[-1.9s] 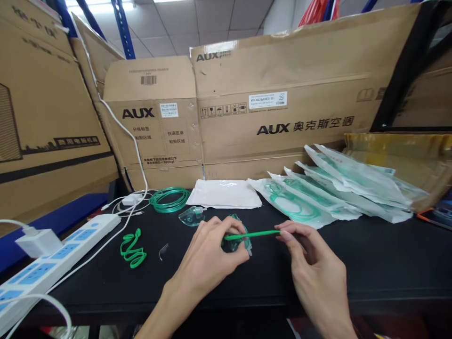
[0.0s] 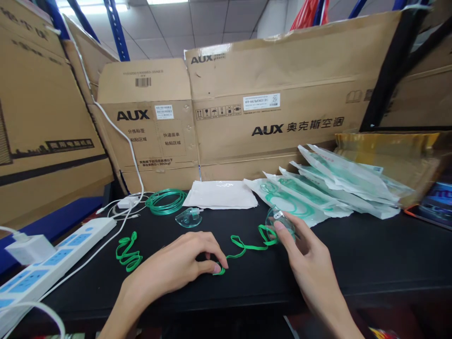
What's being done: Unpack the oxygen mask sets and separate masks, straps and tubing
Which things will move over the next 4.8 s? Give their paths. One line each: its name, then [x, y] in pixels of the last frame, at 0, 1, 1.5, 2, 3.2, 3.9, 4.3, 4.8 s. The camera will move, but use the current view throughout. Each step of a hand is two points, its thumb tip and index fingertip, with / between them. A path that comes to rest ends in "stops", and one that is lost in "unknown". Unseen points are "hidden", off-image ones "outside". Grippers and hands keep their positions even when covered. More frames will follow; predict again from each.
clear oxygen mask: [280, 224] [260, 231] [254, 232] [251, 239] [253, 252] [252, 251] [253, 249] [231, 235]
green elastic strap: [247, 246] [246, 246] [244, 250] [238, 251] [239, 254] [239, 253] [238, 241] [239, 230]
left hand: [223, 266]/[229, 270] [228, 222]/[233, 225] [230, 223]/[235, 228] [233, 227]/[237, 231] [249, 251]/[246, 244] [248, 240]/[251, 237] [253, 248]/[250, 237] [232, 240]/[233, 229]
right hand: [276, 222]/[274, 214] [266, 233]/[254, 220] [259, 236]/[252, 223] [255, 244]/[249, 229] [250, 245]/[249, 245] [251, 241]/[251, 245] [254, 239]/[253, 242] [286, 223]/[288, 226]

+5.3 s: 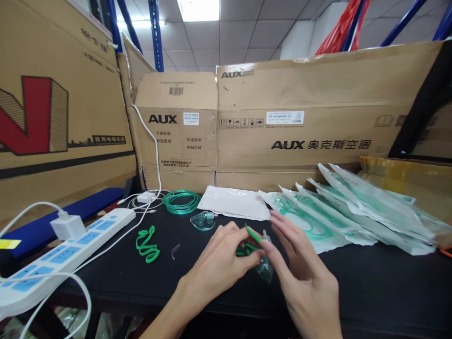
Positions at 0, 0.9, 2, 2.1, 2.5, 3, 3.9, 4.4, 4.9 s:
clear oxygen mask: [263, 260] [273, 236] [276, 245] [276, 244] [279, 244] [295, 252] [297, 279] [293, 278] [320, 261]
green elastic strap: [251, 241] [261, 237] [262, 248] [262, 249] [265, 248] [276, 266] [294, 320] [289, 311] [306, 283]
coiled green tubing: [182, 200] [182, 200] [178, 199] [178, 198] [175, 182] [230, 185] [250, 259] [253, 266] [254, 262]
left hand: [262, 250]/[260, 250] [265, 239]/[269, 236] [178, 194]/[177, 191] [177, 193]/[176, 189] [178, 171]/[170, 172] [226, 164]/[216, 172] [247, 281]/[249, 283] [262, 314]/[262, 299] [255, 272]/[254, 275]
right hand: [270, 243]/[271, 223] [269, 243]/[273, 225] [271, 246]/[268, 237] [271, 246]/[269, 236] [275, 245]/[269, 236] [304, 246]/[282, 233] [292, 270]/[293, 288] [289, 266]/[291, 286] [324, 251]/[313, 262]

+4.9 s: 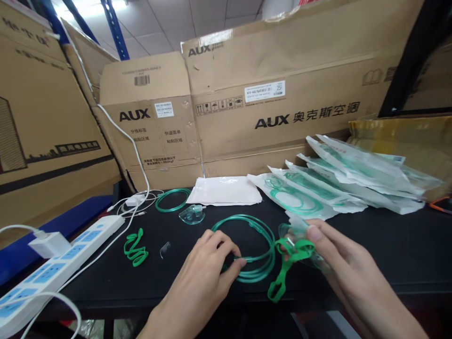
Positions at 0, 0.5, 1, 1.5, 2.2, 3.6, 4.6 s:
clear oxygen mask: [299, 239] [263, 264] [272, 238] [270, 248] [250, 247] [238, 237] [237, 239]
green elastic strap: [286, 264] [258, 287] [276, 271] [276, 294] [256, 292] [252, 278] [254, 281]
coiled green tubing: [242, 248] [227, 243] [240, 283] [231, 259] [220, 262] [210, 262] [211, 265]
left hand: [241, 258]/[240, 261] [234, 268]/[238, 263] [252, 264]/[263, 265] [214, 226]/[214, 232] [211, 228]/[220, 226] [213, 223]/[219, 223] [217, 226]/[223, 229]
right hand: [302, 228]/[294, 241] [255, 261]/[256, 263] [264, 234]/[264, 234] [262, 245]/[260, 247] [244, 246]/[242, 244] [227, 237]/[230, 229] [230, 238]/[231, 231]

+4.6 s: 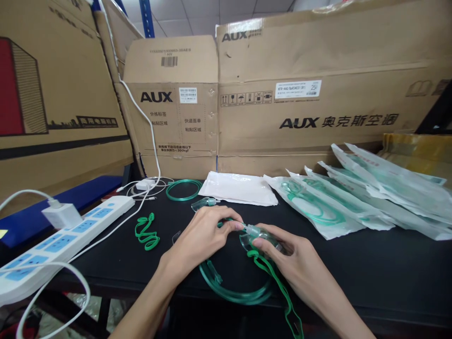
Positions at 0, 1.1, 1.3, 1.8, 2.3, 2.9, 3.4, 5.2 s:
clear oxygen mask: [258, 240] [259, 238] [259, 239] [258, 238] [258, 237] [262, 234] [260, 236] [262, 231]
green elastic strap: [278, 287] [277, 288] [279, 288] [277, 288] [276, 287] [278, 284] [279, 284] [275, 241]
coiled green tubing: [236, 264] [235, 263] [233, 262] [236, 263] [238, 264] [239, 263] [239, 264] [262, 273]
left hand: [238, 222]/[244, 227] [240, 221]/[247, 226] [239, 222]/[245, 227] [238, 221]/[244, 227] [238, 222]/[241, 231] [244, 221]/[250, 220] [238, 219]/[249, 225] [242, 240]/[239, 236]
right hand: [254, 238]/[250, 230] [253, 237]/[250, 227] [254, 238]/[249, 227] [254, 238]/[251, 227] [252, 241]/[250, 228] [254, 233]/[253, 220] [256, 235]/[254, 221] unknown

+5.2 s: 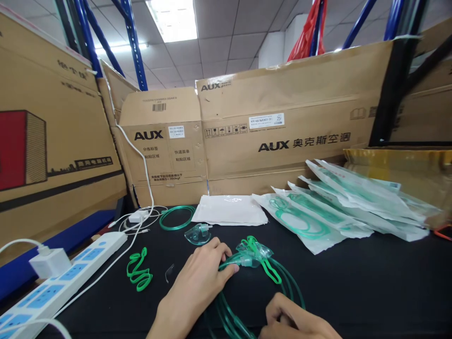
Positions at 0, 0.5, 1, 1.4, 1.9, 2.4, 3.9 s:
clear oxygen mask: [251, 253] [243, 251] [240, 243] [231, 237] [233, 211] [262, 227] [310, 225]
green elastic strap: [264, 262] [253, 256] [248, 244] [235, 233] [236, 204] [266, 223] [312, 226]
coiled green tubing: [256, 299] [248, 294] [243, 286] [242, 267] [255, 231] [265, 237] [320, 242]
left hand: [233, 265]/[231, 261] [217, 274]/[215, 270] [216, 262]/[215, 260] [226, 257]/[221, 243] [233, 231]/[225, 219] [255, 248]/[251, 231] unknown

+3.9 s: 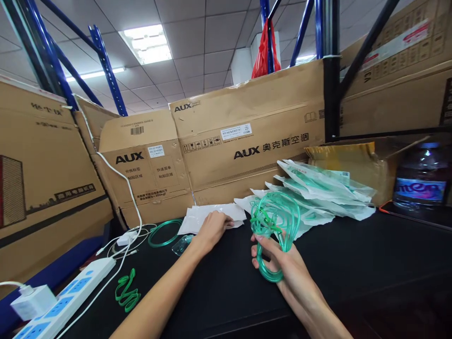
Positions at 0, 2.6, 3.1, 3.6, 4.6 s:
clear oxygen mask: [267, 220] hidden [275, 283] [257, 270] [230, 251]
green elastic strap: [268, 221] hidden [272, 284] [255, 270] [228, 248]
coiled green tubing: [275, 234] hidden [277, 295] [262, 280] [238, 258]
white packaging pouch: hidden [229, 240] [234, 247] [231, 256] [244, 265]

